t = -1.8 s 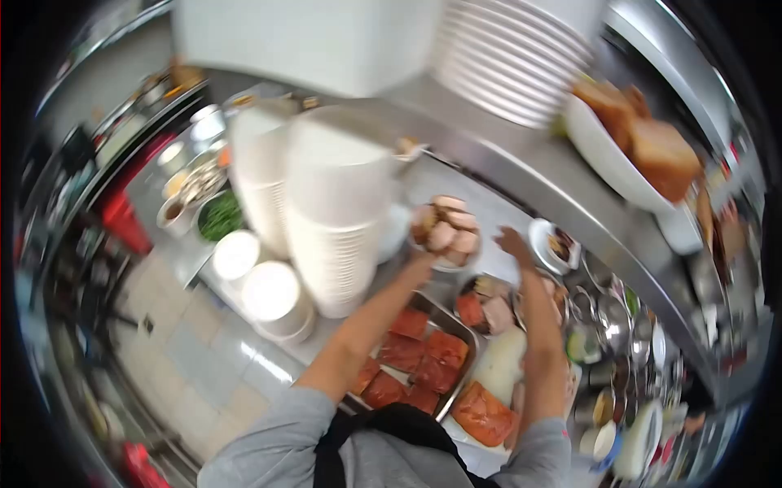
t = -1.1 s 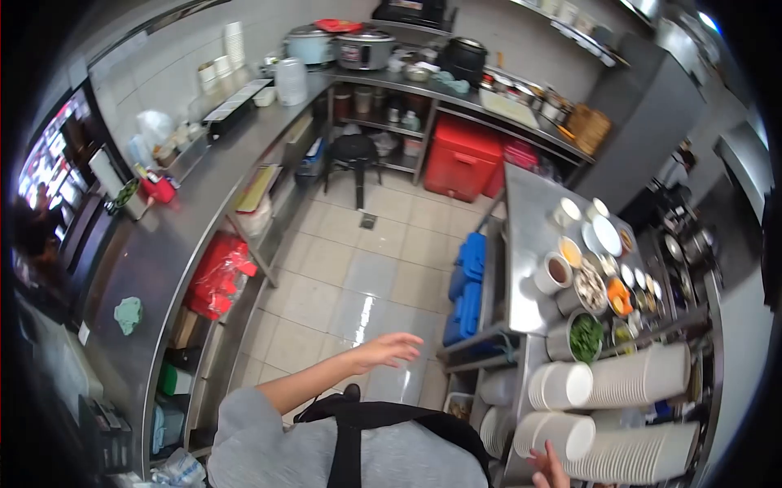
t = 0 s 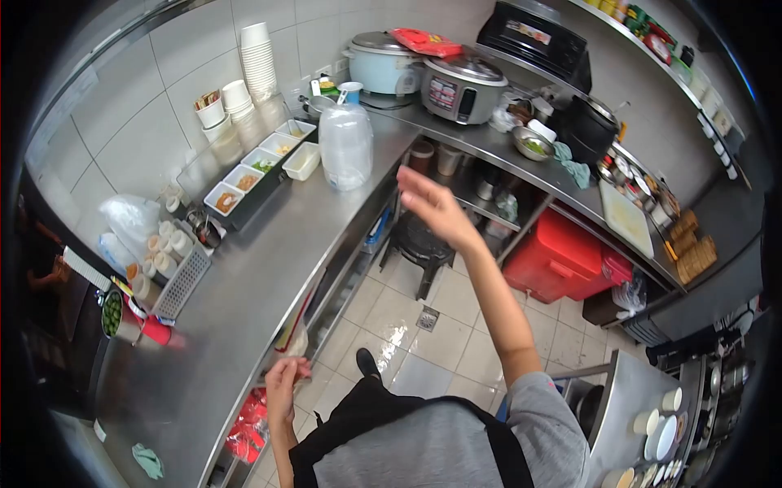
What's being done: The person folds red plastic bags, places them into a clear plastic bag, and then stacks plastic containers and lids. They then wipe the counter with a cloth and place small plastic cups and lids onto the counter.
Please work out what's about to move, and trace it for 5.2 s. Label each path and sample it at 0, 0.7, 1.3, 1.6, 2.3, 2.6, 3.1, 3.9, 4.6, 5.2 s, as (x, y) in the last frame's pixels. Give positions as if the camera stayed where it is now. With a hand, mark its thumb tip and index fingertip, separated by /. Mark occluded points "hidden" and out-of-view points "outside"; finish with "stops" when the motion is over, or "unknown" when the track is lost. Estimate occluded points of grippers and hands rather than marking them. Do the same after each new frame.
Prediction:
thick wrapped pack of red bags: (426, 43) (420, 37) (430, 30) (424, 14) (246, 25) (123, 290) (147, 412) (137, 425) (129, 432) (126, 433)
stack of clear plastic containers: (346, 144) (345, 136) (341, 143) (304, 169) (246, 212) stops
clear plastic container sleeve: (346, 144) (345, 136) (341, 144) (304, 170) (249, 217) stops
left hand: (294, 362)/(303, 360) (373, 136)/(346, 112) (365, 129)/(342, 127) (338, 142)/(315, 151) (302, 269)/(269, 268) (336, 392)/(315, 404) (293, 455)/(280, 466) outside (139, 402)/(124, 402) (138, 401)/(121, 397)
right hand: (406, 198)/(403, 173) (435, 42)/(435, 48) (437, 18)/(430, 20) outside outside (60, 179)/(60, 192) (186, 453)/(182, 454) (150, 475)/(143, 472) (158, 391)/(159, 379) (146, 380)/(150, 381)

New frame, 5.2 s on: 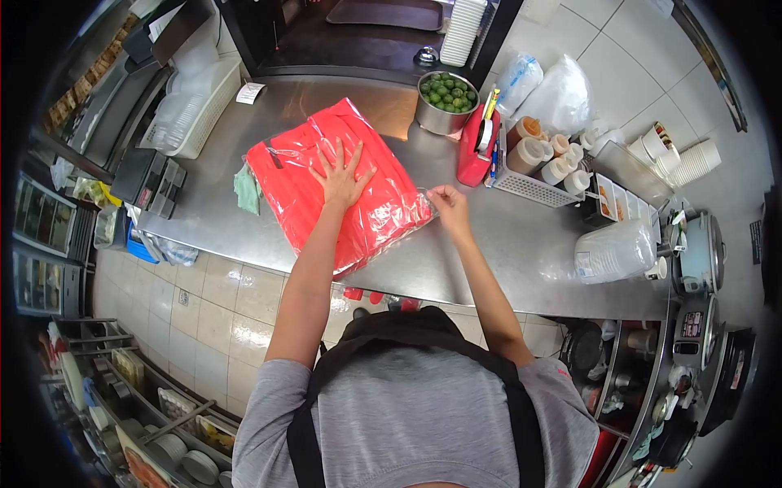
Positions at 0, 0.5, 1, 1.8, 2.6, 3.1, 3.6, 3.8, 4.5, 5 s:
thick wrapped pack of red bags: (341, 187) (339, 197) (342, 182) (348, 192) (373, 210) (370, 268) (353, 275) (353, 270) (367, 238) (379, 236)
right hand: (429, 192)/(428, 195) (392, 238)/(395, 232) (361, 267)/(352, 248) (442, 254)/(423, 243) (453, 235)/(445, 219) (402, 279)/(392, 263) (427, 301)/(437, 267) (431, 289)/(437, 275) (431, 230)/(434, 246) (450, 216)/(431, 214)

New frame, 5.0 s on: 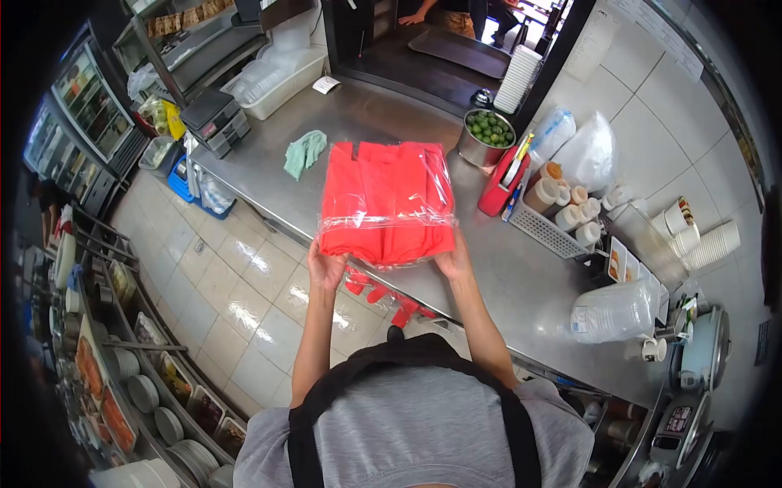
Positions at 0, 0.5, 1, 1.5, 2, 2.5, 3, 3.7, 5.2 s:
thick wrapped pack of red bags: (387, 201) (395, 186) (396, 188) (389, 191) (367, 199) (262, 345) (255, 389) (286, 310) (393, 311)
thin bundle of red bags: (385, 299) (385, 299) (385, 299) (385, 299) (385, 299) (385, 299) (387, 281) (414, 384) (328, 355)
clear bag with yellow and pink logo: (385, 299) (385, 299) (385, 299) (385, 299) (385, 299) (385, 299) (387, 281) (413, 389) (323, 349)
left hand: (314, 235)/(331, 222) (321, 215)/(360, 212) (314, 214)/(337, 201) (318, 206)/(315, 198) (325, 229)/(304, 223) (277, 392)/(284, 384) (257, 429)/(261, 422) (272, 352)/(279, 347) (302, 378)/(299, 366)
right hand: (456, 220)/(441, 215) (453, 193)/(433, 185) (457, 191)/(443, 196) (444, 195)/(457, 188) (410, 213)/(423, 201) (303, 376)/(302, 358) (411, 280)/(433, 292) (444, 395)/(440, 388) (348, 407)/(338, 384)

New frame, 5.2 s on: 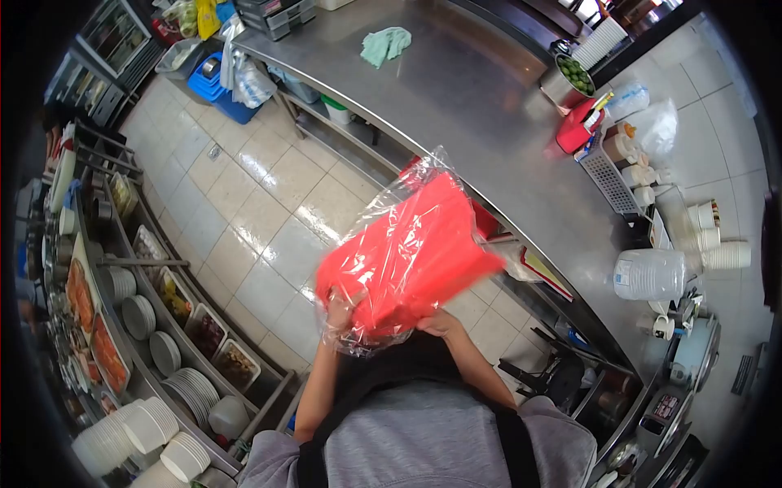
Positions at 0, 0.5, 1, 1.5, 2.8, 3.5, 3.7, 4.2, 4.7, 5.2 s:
thin bundle of red bags: (406, 260) (371, 257) (408, 192) hidden hidden hidden hidden hidden hidden hidden
clear bag with yellow and pink logo: (393, 254) (485, 202) (545, 250) (531, 189) (513, 121) stops
stack of clear plastic containers: (651, 274) (651, 274) (651, 274) (651, 274) (644, 263) (640, 267) (648, 265) (667, 277) (661, 273) (643, 266)
clear plastic container sleeve: (649, 274) (649, 274) (649, 274) (649, 274) (643, 263) (638, 266) (646, 263) (664, 276) (658, 276) (612, 243)
left hand: (364, 288)/(356, 275) (317, 297)/(316, 292) (384, 204)/(385, 204) (433, 165)/(434, 170) (649, 218)/(654, 208) (648, 250)/(646, 251) (650, 243)/(649, 246) (663, 279)/(675, 274) (656, 278)/(671, 278) (607, 265)/(612, 259)
right hand: (415, 326)/(402, 298) (577, 225)/(565, 219) (600, 232)/(604, 226) (591, 190)/(593, 187) (665, 272)/(652, 259) (651, 287)/(647, 285) (663, 302)/(657, 305) (680, 277)/(678, 274) (671, 276)/(659, 257) (668, 277)/(662, 261)

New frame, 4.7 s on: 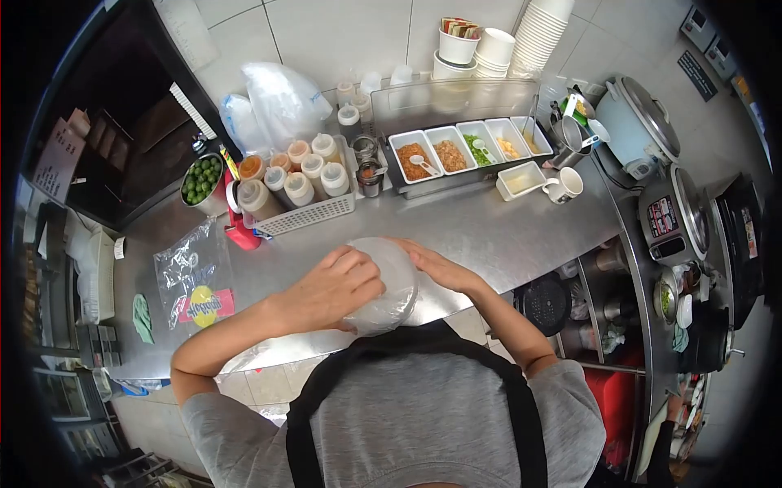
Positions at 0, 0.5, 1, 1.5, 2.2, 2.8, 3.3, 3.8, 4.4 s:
stack of clear plastic containers: (380, 284) (384, 269) (375, 258) (381, 255) (418, 250) (392, 259) (377, 253) (377, 246) (383, 235)
stack of clear round lids: hidden hidden hidden hidden (357, 261) (333, 255) (323, 251) (320, 251) (327, 238)
clear plastic container sleeve: (370, 305) (340, 285) (357, 288) (367, 300) (362, 268) (333, 252) (323, 253) (320, 257) (322, 241)
small white and blue label: hidden hidden hidden hidden (367, 260) (332, 260) (313, 254) (310, 260) (295, 278)
left hand: (357, 323)/(380, 295) (351, 317)/(344, 312) (339, 301)/(330, 298) (337, 271)/(344, 262) (339, 261)/(337, 247) (344, 279)/(321, 245) (319, 264)/(313, 257) (310, 263)/(304, 259) (272, 266)/(285, 263)
right hand: (410, 252)/(386, 241) (415, 252)/(403, 227) (365, 306)/(336, 234) (384, 267)/(399, 194) (455, 249)/(467, 216) (414, 282)/(458, 225) (381, 286)/(410, 219) (376, 278)/(398, 210) (403, 262)/(438, 202)

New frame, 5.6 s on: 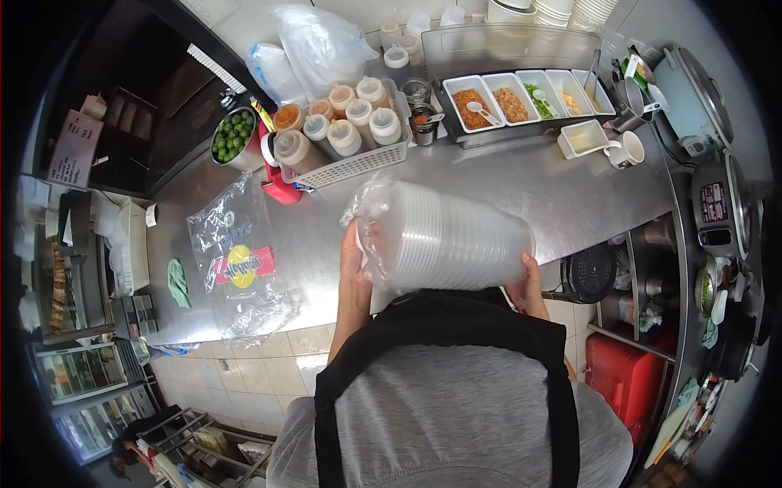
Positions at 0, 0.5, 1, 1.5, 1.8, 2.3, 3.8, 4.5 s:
stack of clear plastic containers: (462, 239) (453, 231) (450, 231) (439, 229) (431, 228) (472, 225) (529, 189) (529, 189)
stack of clear round lids: (393, 234) (376, 225) (371, 225) (353, 224) (346, 222) (352, 237) (390, 237) (409, 221)
clear plastic container sleeve: (370, 222) (350, 211) (346, 208) (327, 209) (320, 208) (315, 224) (347, 263) (240, 272)
left hand: (351, 219)/(363, 214) (370, 240)/(360, 221) (383, 261)/(354, 224) (365, 260)/(336, 226) (352, 255)/(326, 218) (324, 267)/(322, 243) (372, 295)/(363, 264) (272, 279)/(258, 275)
right hand: (525, 253)/(510, 237) (493, 246)/(519, 205) (480, 258)/(518, 205) (487, 253)/(508, 200) (484, 252)/(497, 200) (538, 245)/(530, 215) (419, 226)/(413, 201) (429, 222)/(442, 181)

